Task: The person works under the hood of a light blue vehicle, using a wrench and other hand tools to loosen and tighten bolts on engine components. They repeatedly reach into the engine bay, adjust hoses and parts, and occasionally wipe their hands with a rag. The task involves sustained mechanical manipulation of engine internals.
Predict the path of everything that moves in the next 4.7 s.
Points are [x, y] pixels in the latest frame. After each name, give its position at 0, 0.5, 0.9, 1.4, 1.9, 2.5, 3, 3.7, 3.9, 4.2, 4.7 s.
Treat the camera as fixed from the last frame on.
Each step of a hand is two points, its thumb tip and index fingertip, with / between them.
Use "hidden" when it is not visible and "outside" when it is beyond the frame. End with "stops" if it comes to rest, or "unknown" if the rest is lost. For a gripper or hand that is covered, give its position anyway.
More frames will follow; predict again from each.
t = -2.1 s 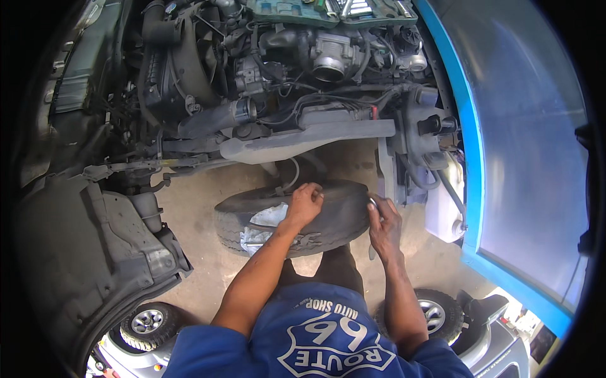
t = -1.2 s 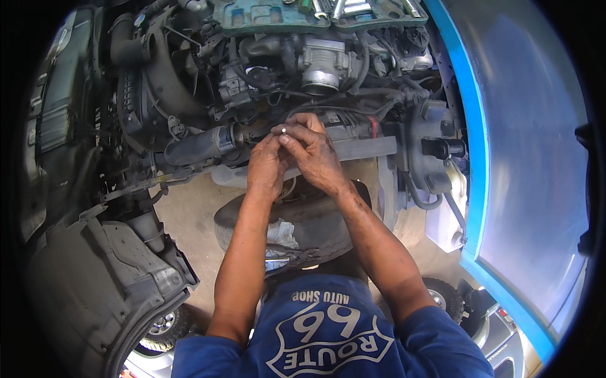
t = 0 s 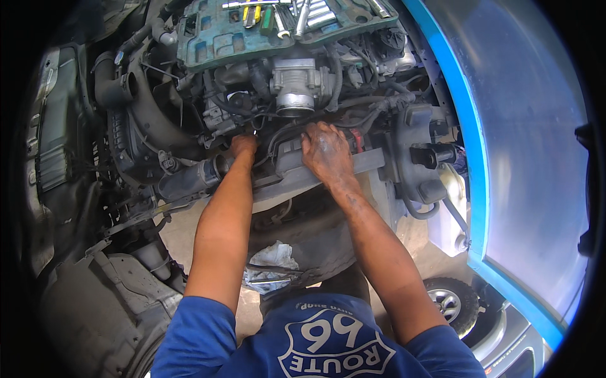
left hand: [257, 134]/[251, 136] [264, 131]/[257, 132] [264, 132]/[255, 128] [265, 124]/[265, 121] [263, 121]/[264, 120] [264, 126]/[264, 124] [264, 122]/[265, 121] [265, 120]/[267, 118] stops

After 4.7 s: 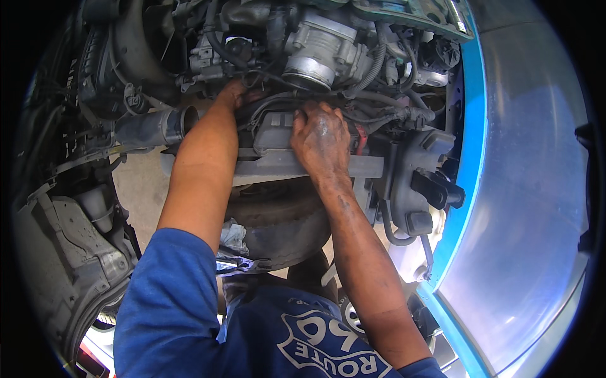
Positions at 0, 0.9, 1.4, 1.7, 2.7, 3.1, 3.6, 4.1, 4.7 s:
left hand: [259, 76]/[262, 75] [255, 74]/[260, 71] [260, 73]/[265, 72] [262, 73]/[266, 72] [259, 74]/[264, 72] [256, 74]/[265, 71] [243, 74]/[248, 75] [233, 111]/[231, 92] [222, 262]/[226, 251]
right hand: [301, 115]/[306, 110] [302, 115]/[307, 110] [305, 114]/[309, 111] [305, 115]/[310, 110] [304, 115]/[310, 109] [304, 115]/[310, 111] [294, 119]/[297, 113] [302, 109]/[307, 101] [318, 102]/[326, 98]

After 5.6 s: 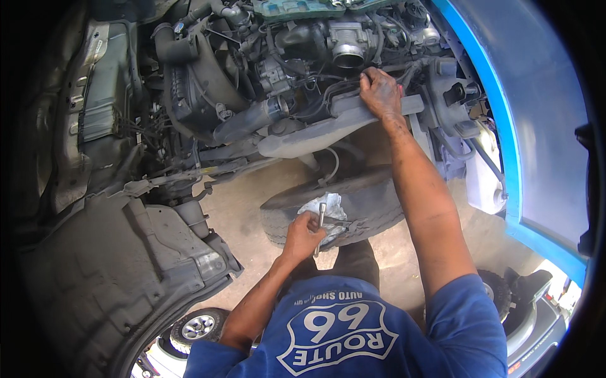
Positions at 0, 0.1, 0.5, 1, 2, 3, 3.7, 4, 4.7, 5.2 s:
chrome socket extension bar: [320, 229] [320, 221] [294, 210] [319, 191] [355, 176] hidden hidden hidden hidden hidden
left hand: [321, 230]/[316, 222] [320, 222]/[315, 215] [302, 210]/[301, 203] [323, 194]/[319, 187] [264, 90]/[259, 91] [293, 117]/[297, 116] [319, 110]/[323, 114] [318, 113]/[323, 116] [315, 123]/[321, 118] [310, 129]/[313, 122]
right hand: [364, 76]/[366, 74] [365, 75]/[368, 73] [319, 208]/[322, 196] [317, 219]/[328, 206] [354, 193]/[357, 191] [325, 97]/[329, 99] [313, 107]/[321, 106] [316, 105]/[324, 104] [316, 106]/[322, 107] [312, 101]/[317, 99]

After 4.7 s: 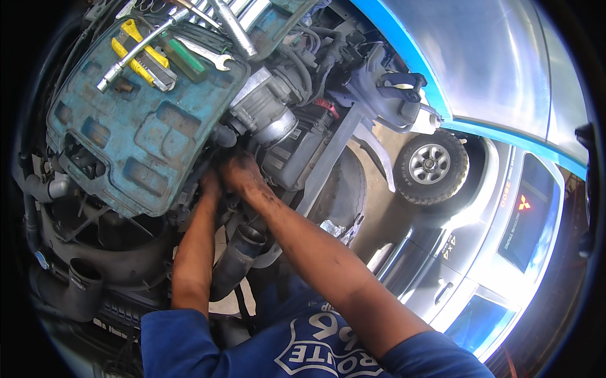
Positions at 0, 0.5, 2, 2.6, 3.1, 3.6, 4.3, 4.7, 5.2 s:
left hand: [217, 164]/[215, 153] [214, 170]/[209, 160] [215, 166]/[219, 165] [213, 168]/[221, 165] [221, 173]/[218, 174] [220, 172]/[221, 170] [221, 184]/[217, 179] [217, 172]/[220, 170] [222, 163]/[228, 157]
right hand: [221, 163]/[224, 156] [221, 168]/[220, 159] [225, 178]/[222, 164] [223, 182]/[221, 169] [222, 180]/[216, 168] [218, 181]/[217, 167] [215, 174]/[217, 169] [217, 174]/[222, 162] [229, 179]/[228, 174]

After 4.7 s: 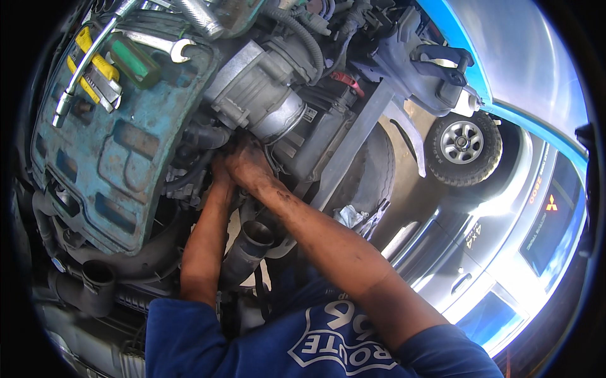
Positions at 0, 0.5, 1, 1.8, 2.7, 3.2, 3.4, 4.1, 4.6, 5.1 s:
chrome socket extension bar: hidden hidden [354, 185] [414, 91] [420, 83] [417, 87] stops
left hand: [233, 148]/[237, 146] [236, 141]/[243, 134] [224, 135]/[227, 129] [216, 134]/[220, 130] [224, 133]/[226, 127] [226, 133]/[227, 127] [224, 133]/[229, 128] [222, 141]/[229, 136] [221, 142]/[227, 140] [224, 148]/[227, 142]
right hand: [227, 157]/[233, 142] [236, 168]/[237, 159] [371, 211]/[361, 193] [422, 130]/[424, 112] [414, 83]/[429, 73] [428, 100]/[443, 89] [270, 167]/[262, 153] [227, 141]/[228, 131] [231, 140]/[232, 133] [232, 145]/[233, 140]

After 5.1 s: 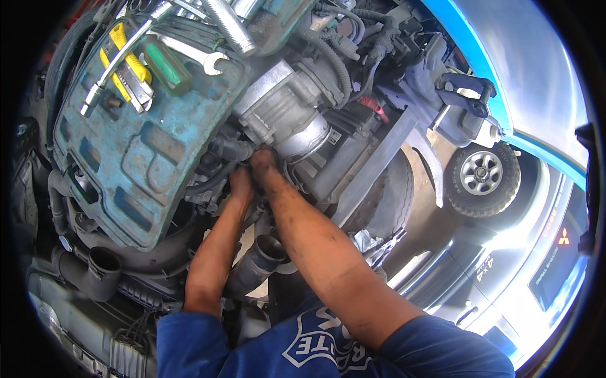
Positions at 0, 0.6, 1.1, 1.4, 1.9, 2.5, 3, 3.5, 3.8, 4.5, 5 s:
left hand: [246, 159]/[250, 154] [255, 183]/[252, 173] [252, 182]/[250, 174] [252, 183]/[251, 176] [251, 191]/[252, 185] [252, 185]/[252, 179] stops
right hand: [254, 157]/[257, 152] [253, 151]/[254, 147] [249, 147]/[250, 144] [249, 152]/[250, 148] [249, 155]/[249, 152] [249, 151]/[250, 149] [251, 146]/[252, 145] [252, 147]/[254, 147] [250, 153]/[252, 152] [243, 163]/[247, 156] [246, 159]/[247, 158]

